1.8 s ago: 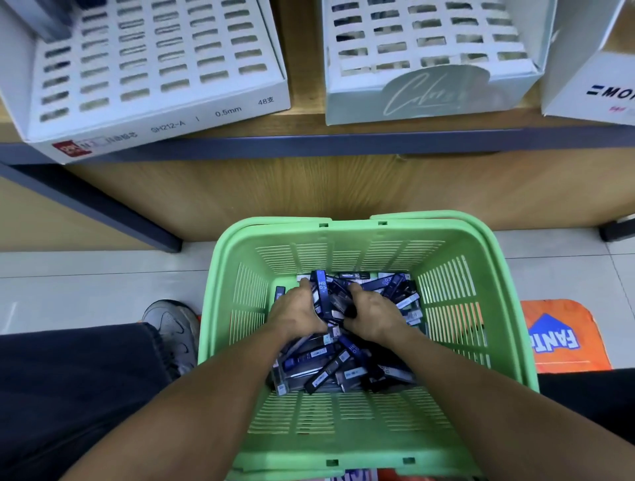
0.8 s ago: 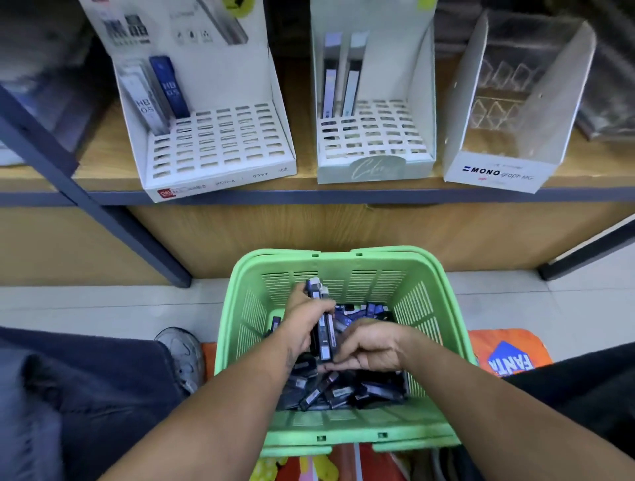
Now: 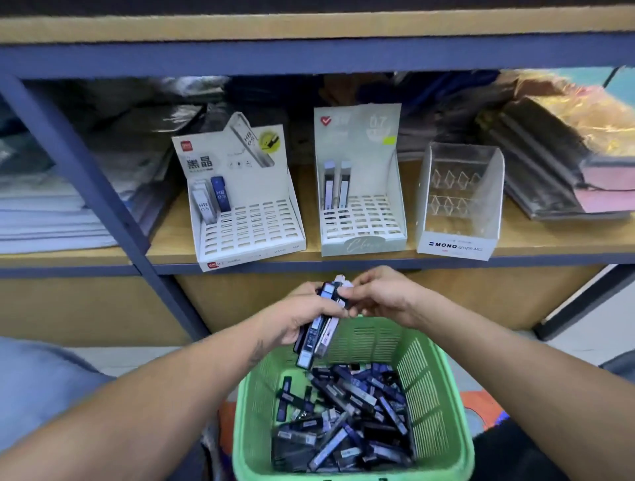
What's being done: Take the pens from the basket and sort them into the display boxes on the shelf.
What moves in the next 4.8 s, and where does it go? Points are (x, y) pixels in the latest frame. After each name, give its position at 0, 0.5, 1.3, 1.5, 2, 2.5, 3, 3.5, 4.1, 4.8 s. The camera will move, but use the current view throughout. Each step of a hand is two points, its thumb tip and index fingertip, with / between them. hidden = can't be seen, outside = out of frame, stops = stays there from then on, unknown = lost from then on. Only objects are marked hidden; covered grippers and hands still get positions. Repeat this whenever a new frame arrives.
bunch of pencil lead cases: (319, 323) (306, 224) (316, 210) (317, 209) (316, 212) (328, 215) (332, 212) (327, 215) (322, 222) (322, 224)
pale lilac lead case: (328, 332) (354, 194) (360, 173) (361, 173) (358, 183) hidden hidden hidden hidden hidden
pale pink lead case: hidden hidden hidden hidden hidden hidden (355, 203) (362, 183) (360, 180) (360, 187)
left hand: (346, 320)/(351, 305) (333, 210)/(333, 208) (330, 199)/(330, 191) (330, 201)/(332, 193) (332, 207)/(334, 200) (346, 207)/(350, 199) (350, 203)/(348, 197) (344, 204)/(340, 200) (341, 210)/(336, 202) (342, 212)/(335, 204)
right hand: (339, 296)/(347, 298) (371, 153)/(375, 149) (365, 150)/(362, 142) (365, 147)/(363, 140) (363, 160)/(357, 156) (349, 170)/(348, 168) (366, 178)/(361, 166) (373, 147)/(376, 143) (361, 159)/(366, 153) (365, 163)/(361, 159)

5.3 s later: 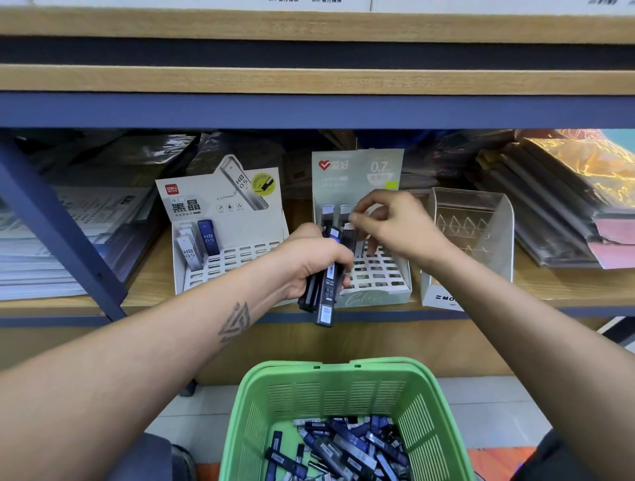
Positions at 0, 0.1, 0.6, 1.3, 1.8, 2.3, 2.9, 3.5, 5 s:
bunch of pencil lead cases: (322, 281) (326, 281) (325, 274) (317, 277) (317, 278) (308, 273) (241, 259) (193, 267) (160, 240)
pale pink lead case: hidden hidden (359, 248) (364, 236) stops
black lead case: hidden hidden hidden hidden hidden (326, 278) (278, 229) (237, 231) (220, 231)
blue lead case: hidden hidden hidden hidden hidden hidden (247, 256) (200, 264) (174, 227)
left hand: (347, 269)/(340, 255) (353, 269)/(347, 255) (363, 246)/(355, 255) (344, 259)/(336, 257) (346, 260)/(335, 256) (341, 245)/(326, 248) (275, 226)/(266, 229) (212, 251)/(206, 238) (176, 214)/(178, 215)
right hand: (352, 219)/(355, 218) (352, 230)/(352, 225) (380, 214)/(376, 208) (367, 210)/(363, 203) (364, 218)/(364, 216) (320, 274)/(335, 253) (298, 250)/(283, 229) (252, 212)/(245, 227) (226, 214)/(213, 211)

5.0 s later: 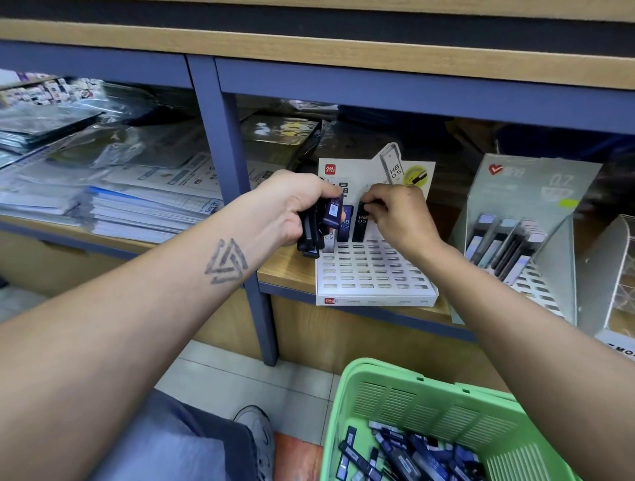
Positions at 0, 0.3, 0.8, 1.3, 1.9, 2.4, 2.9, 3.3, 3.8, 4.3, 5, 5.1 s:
bunch of pencil lead cases: (319, 220) (323, 228) (334, 235) (332, 238) (315, 227) (315, 232) (317, 239) (325, 242) (318, 247) (317, 247) (327, 253) (318, 256)
blue lead case: (333, 210) (340, 225) (350, 232) (352, 219) (355, 222) (353, 229) (351, 227) (350, 226) (347, 224) (347, 224) hidden hidden
black lead case: hidden hidden hidden hidden (326, 220) (326, 227) (336, 238) (357, 224) (376, 225) (360, 228) (367, 228) (368, 228)
blue lead case: hidden hidden hidden hidden hidden hidden hidden hidden hidden hidden (358, 229) (368, 216)
left hand: (341, 198)/(338, 199) (350, 209)/(345, 205) (362, 212)/(358, 210) (371, 206)/(363, 214) (339, 199)/(336, 205) (338, 207)/(336, 213) (353, 216)/(349, 221) (359, 219)/(363, 227) (339, 227)/(342, 231) (334, 233)/(338, 235) (355, 235)/(358, 240) (349, 235)/(350, 243)
right hand: (371, 206)/(359, 201) (373, 223)/(356, 203) (364, 216)/(354, 201) (372, 204)/(365, 201) (359, 205)/(356, 197) (350, 216)/(348, 214) (359, 207)/(345, 202) (373, 213)/(374, 205) (385, 205)/(384, 196) (372, 217)/(367, 213) (378, 207)/(376, 199) (390, 197)/(390, 190)

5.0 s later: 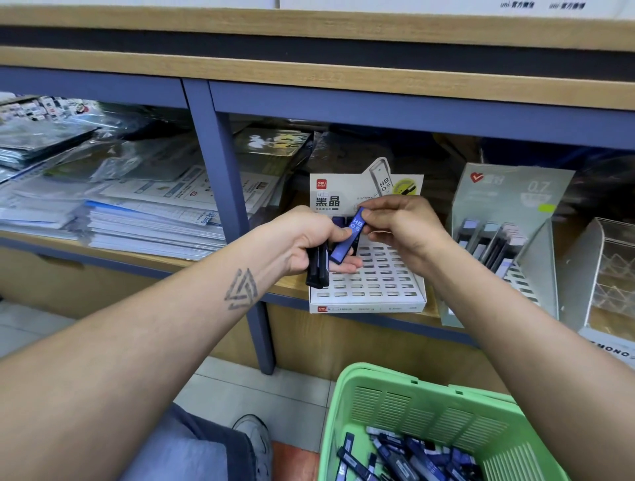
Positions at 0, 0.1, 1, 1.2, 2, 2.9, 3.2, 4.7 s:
bunch of pencil lead cases: (319, 260) (310, 263) (309, 264) (318, 262) (316, 269) (330, 275) (323, 274) (313, 276)
blue lead case: (348, 236) (358, 223) (337, 237) (338, 232) stops
black lead case: hidden hidden hidden hidden (365, 236) (355, 238) (352, 239) hidden
black lead case: hidden hidden hidden hidden hidden hidden (334, 277) (354, 245)
left hand: (345, 242)/(349, 246) (339, 242)/(341, 250) (341, 235)/(337, 238) (346, 221)/(337, 235) (342, 232)/(335, 233) (336, 260)/(346, 257) (337, 260)/(346, 257) (336, 260)/(339, 260)
right hand: (366, 215)/(365, 207) (378, 205)/(378, 199) (346, 226)/(337, 222) (341, 224)/(344, 231) (379, 244)/(373, 231) (364, 229)/(360, 213) (358, 236)/(356, 222) (362, 230)/(361, 221)

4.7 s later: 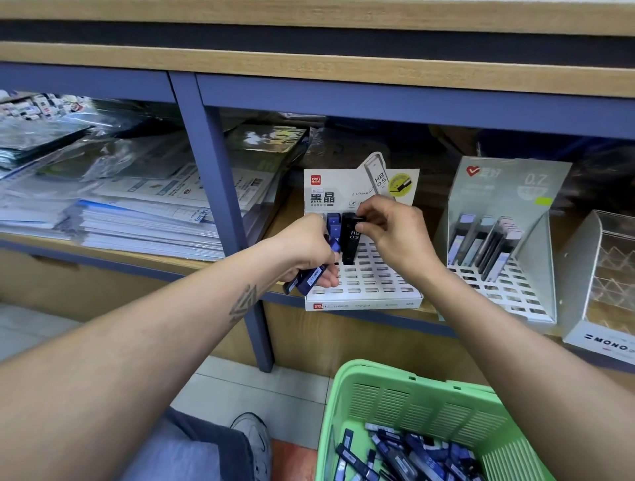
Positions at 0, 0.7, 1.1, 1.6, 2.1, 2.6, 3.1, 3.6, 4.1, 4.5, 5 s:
bunch of pencil lead cases: (309, 273) (318, 269) (323, 271) hidden hidden hidden hidden hidden hidden hidden hidden
blue lead case: (314, 277) (328, 265) (334, 270) (345, 258) (339, 245) (333, 243) stops
black lead case: hidden hidden hidden (303, 274) (285, 277) (292, 263) (311, 255) (369, 255) (363, 252) (367, 248) (355, 253)
left hand: (332, 256)/(335, 257) (337, 254)/(339, 252) (351, 255)/(350, 252) (335, 260)/(336, 260) (313, 248)/(319, 259) (303, 256)/(308, 262) (327, 255)/(327, 268) (327, 297)/(326, 279) (327, 300)/(337, 276) (327, 298)/(338, 273) (327, 299)/(328, 285)
right hand: (358, 225)/(357, 217) (363, 230)/(357, 224) (352, 235)/(352, 247) (359, 241)/(354, 228) (348, 226)/(344, 219) (342, 233)/(333, 228) (335, 230)/(338, 239) (383, 234)/(375, 221) (362, 259)/(360, 253) (380, 243)/(370, 227) (358, 237)/(347, 223)

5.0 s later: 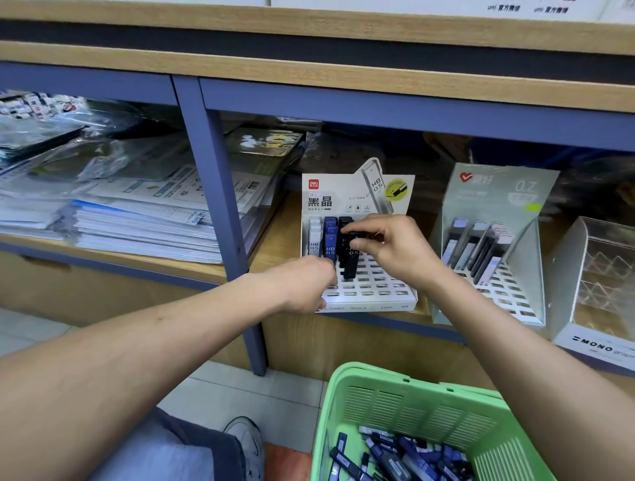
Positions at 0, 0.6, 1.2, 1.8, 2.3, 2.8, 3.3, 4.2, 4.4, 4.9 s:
left hand: (324, 301)/(325, 288) (322, 301)/(320, 290) (322, 301)/(322, 287) (320, 301)/(321, 286) (320, 299)/(322, 283) (320, 300)/(322, 284) (336, 294)/(336, 281) (391, 477)/(410, 440) (390, 475)/(414, 438) outside/(399, 455)
right hand: (355, 240)/(344, 227) (353, 242)/(346, 234) (353, 237)/(343, 230) (356, 238)/(349, 230) (363, 240)/(349, 218) (365, 243)/(347, 224) (398, 257)/(379, 235) outside/(446, 448) outside/(444, 447) outside/(414, 454)

